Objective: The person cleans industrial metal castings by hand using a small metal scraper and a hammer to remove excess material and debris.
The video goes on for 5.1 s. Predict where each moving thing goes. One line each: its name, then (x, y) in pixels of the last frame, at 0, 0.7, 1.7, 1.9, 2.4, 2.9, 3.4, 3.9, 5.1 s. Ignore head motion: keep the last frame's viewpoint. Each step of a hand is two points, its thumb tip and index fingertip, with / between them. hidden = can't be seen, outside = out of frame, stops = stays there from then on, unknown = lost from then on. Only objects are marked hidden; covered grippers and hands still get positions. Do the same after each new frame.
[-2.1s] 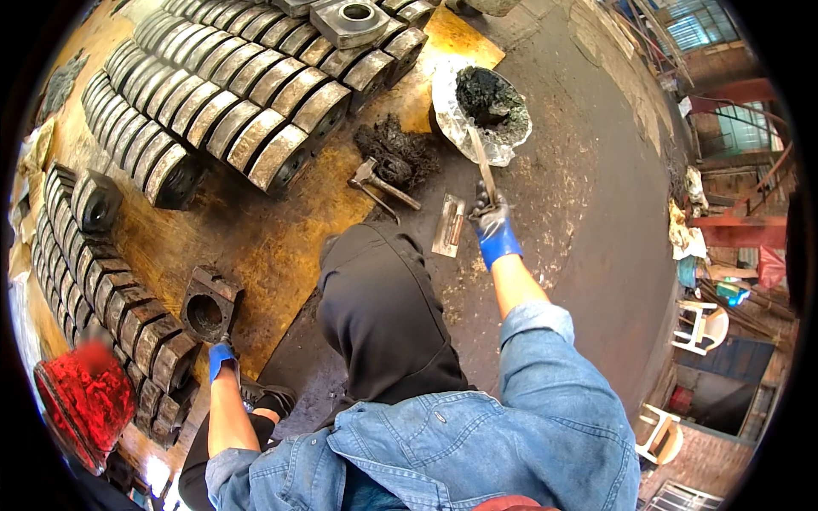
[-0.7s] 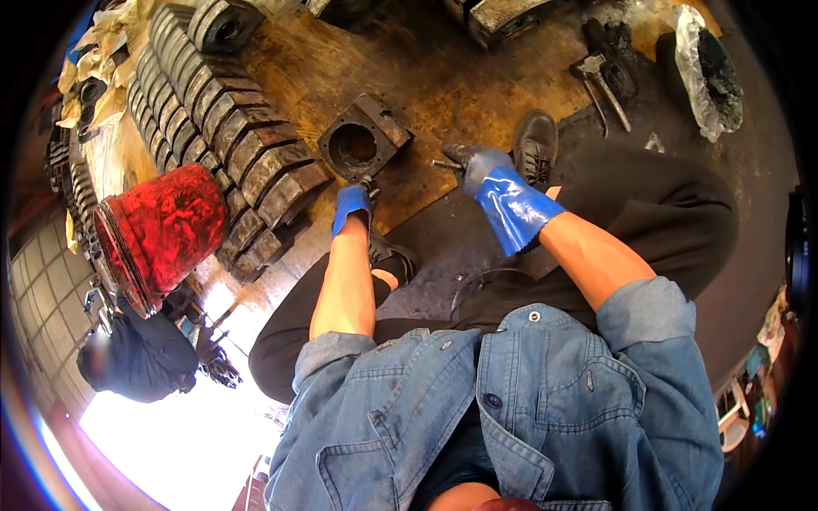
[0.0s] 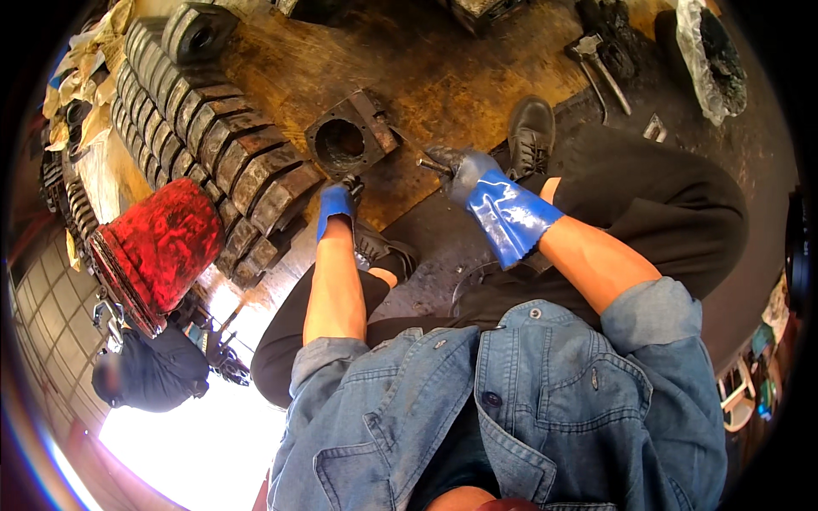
flat metal scraper with rod handle: (426, 152) (426, 147) (438, 137) (439, 136) (438, 114) hidden (636, 101) outside (412, 126)
left hand: (354, 179)/(354, 178) (362, 177)/(359, 169) (354, 172)/(355, 173) (353, 170)/(355, 171) (357, 168)/(363, 169) (344, 167)/(353, 168) (346, 173)/(352, 179) (361, 162)/(365, 167) (365, 185)/(365, 179)
right hand: (452, 174)/(434, 156) (446, 166)/(433, 145) (451, 144)/(435, 161) (451, 147)/(436, 165) (456, 143)/(446, 126) unknown

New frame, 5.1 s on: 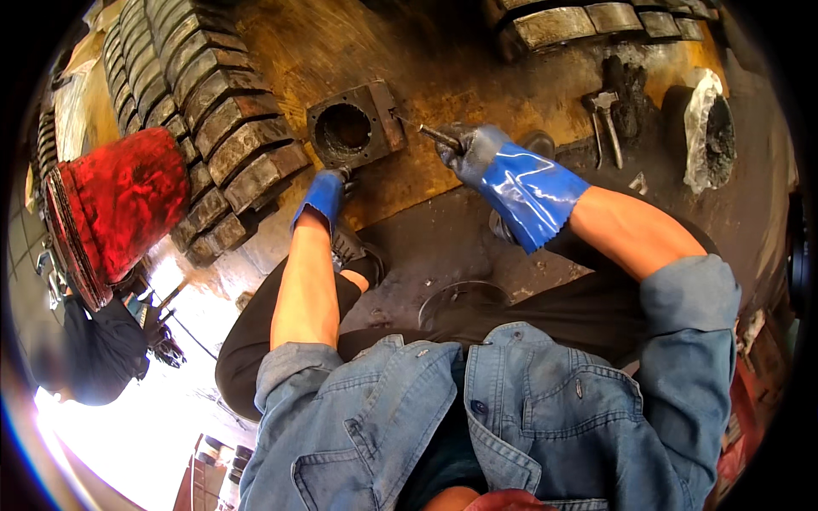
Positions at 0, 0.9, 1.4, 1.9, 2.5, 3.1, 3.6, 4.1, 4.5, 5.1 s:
flat metal scraper with rod handle: (435, 133) (441, 116) (438, 127) (444, 120) (354, 104) (362, 105) (368, 109) (386, 105) (363, 140) (371, 150)
left hand: (350, 180)/(352, 174) (348, 169)/(352, 165) (352, 178)/(355, 175) (358, 169)/(357, 167) (393, 159)/(390, 157) (394, 173)/(393, 168) (399, 167)/(395, 160) (398, 161)/(395, 157) (396, 163)/(394, 157) (391, 158)/(392, 154)
right hand: (444, 151)/(437, 147) (462, 131)/(459, 136) (450, 142)/(443, 145) (452, 124)/(457, 126) (363, 101)/(339, 105) (365, 104)/(379, 92) (380, 112)/(394, 101) (398, 115)/(421, 113) (375, 143)/(388, 155) (389, 149)/(388, 151)

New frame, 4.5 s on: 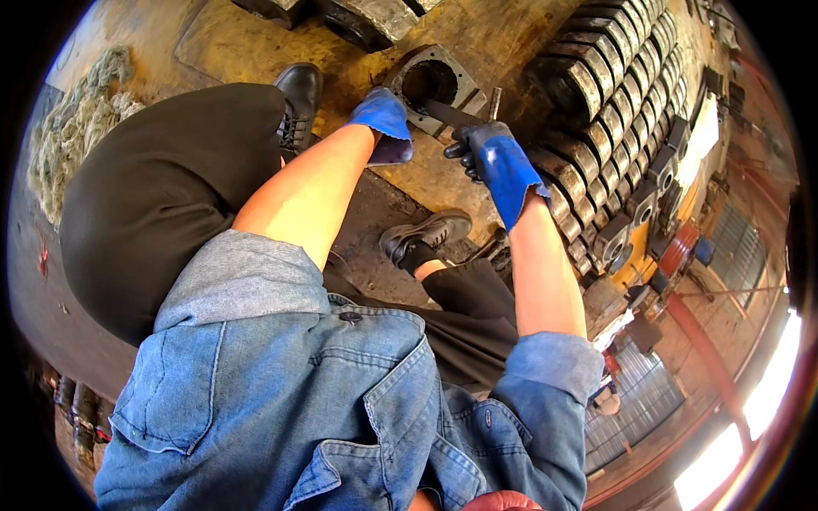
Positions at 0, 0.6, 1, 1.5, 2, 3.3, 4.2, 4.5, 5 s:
flat metal scraper with rod handle: (458, 119) (437, 121) (439, 117) (467, 106) (463, 78) (475, 85) (478, 94) (465, 88) (461, 96)
left hand: (393, 128)/(391, 121) (388, 118)/(387, 114) (383, 115)/(382, 113) (386, 112)/(385, 110) (390, 120)/(386, 113) (388, 127)/(389, 119) (386, 115)/(378, 109) stops
right hand: (461, 132)/(453, 145) (447, 139)/(444, 138) (458, 142)/(457, 139) (478, 110)/(468, 106) (470, 74)/(471, 87) (481, 97)/(478, 107) (484, 106)/(479, 106) (482, 97)/(475, 89) (485, 111)/(483, 111)

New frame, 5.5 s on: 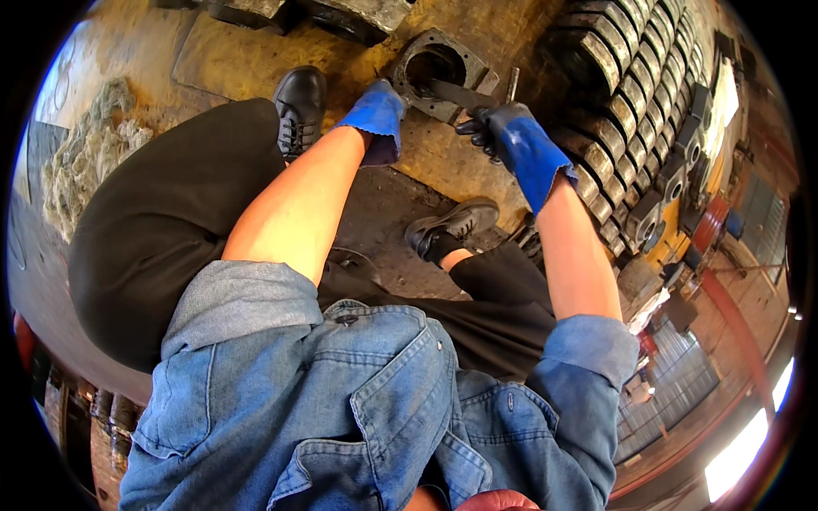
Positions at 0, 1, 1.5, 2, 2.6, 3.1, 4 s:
flat metal scraper with rod handle: (467, 98) (464, 119) (652, 187) (636, 289) (557, 310) (544, 287) (593, 158)
left hand: (397, 105)/(384, 99) (394, 100)/(382, 100) (394, 177)/(396, 162) (351, 141)/(346, 134) (351, 153)/(343, 140) (361, 156)/(352, 136) (392, 83)/(372, 88)
right hand: (471, 113)/(463, 129) (479, 153)/(484, 155) (651, 221)/(646, 217) (622, 304)/(622, 295) (553, 314)/(546, 306) (524, 289)/(523, 288) (620, 205)/(601, 191)

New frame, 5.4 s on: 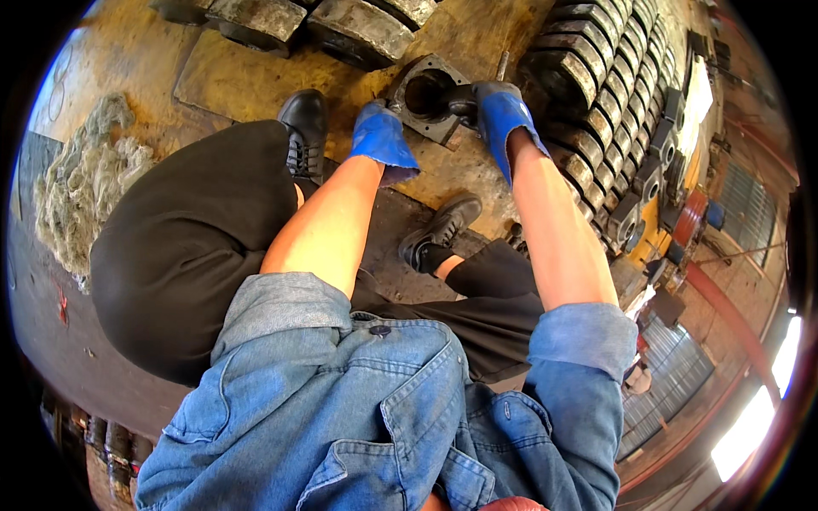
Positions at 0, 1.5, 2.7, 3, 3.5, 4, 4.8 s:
flat metal scraper with rod handle: (463, 97) (458, 86) (468, 92) (473, 100) (448, 128) (439, 127) (613, 316)
left hand: (399, 114)/(397, 114) (391, 131)/(388, 127) (398, 101)/(385, 108) (395, 100)/(386, 110) (392, 102)/(388, 107) (390, 112)/(378, 126) (373, 83)/(378, 92)
right hand: (480, 94)/(470, 101) (456, 90)/(450, 97) (486, 102)/(480, 99) (487, 114)/(483, 114) (446, 147)/(430, 160) (431, 144)/(434, 143) (602, 334)/(601, 325)

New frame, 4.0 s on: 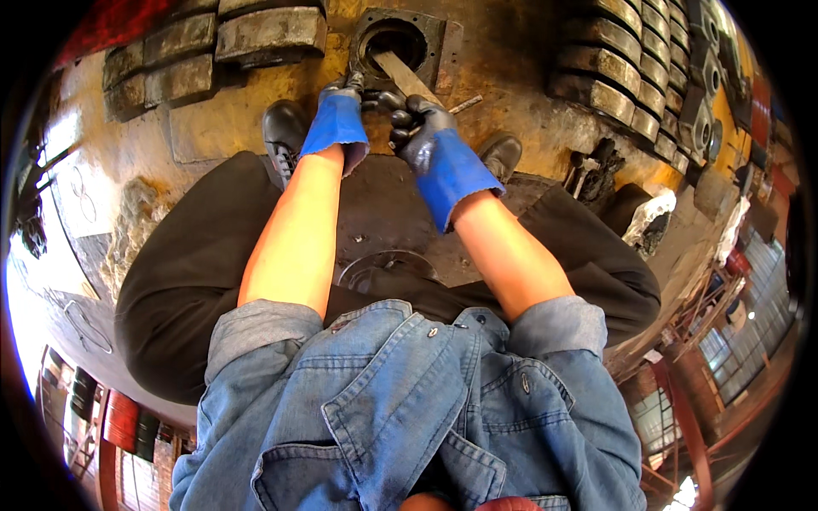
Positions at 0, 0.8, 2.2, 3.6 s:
flat metal scraper with rod handle: (409, 82) (703, 250) (603, 61) (415, 56)
left hand: (365, 87)/(364, 104) (337, 68)/(351, 72) (344, 74)/(352, 76) (366, 79)/(372, 84)
right hand: (410, 102)/(411, 101) (693, 275)/(690, 263) (662, 154)/(655, 117) (424, 73)/(417, 87)

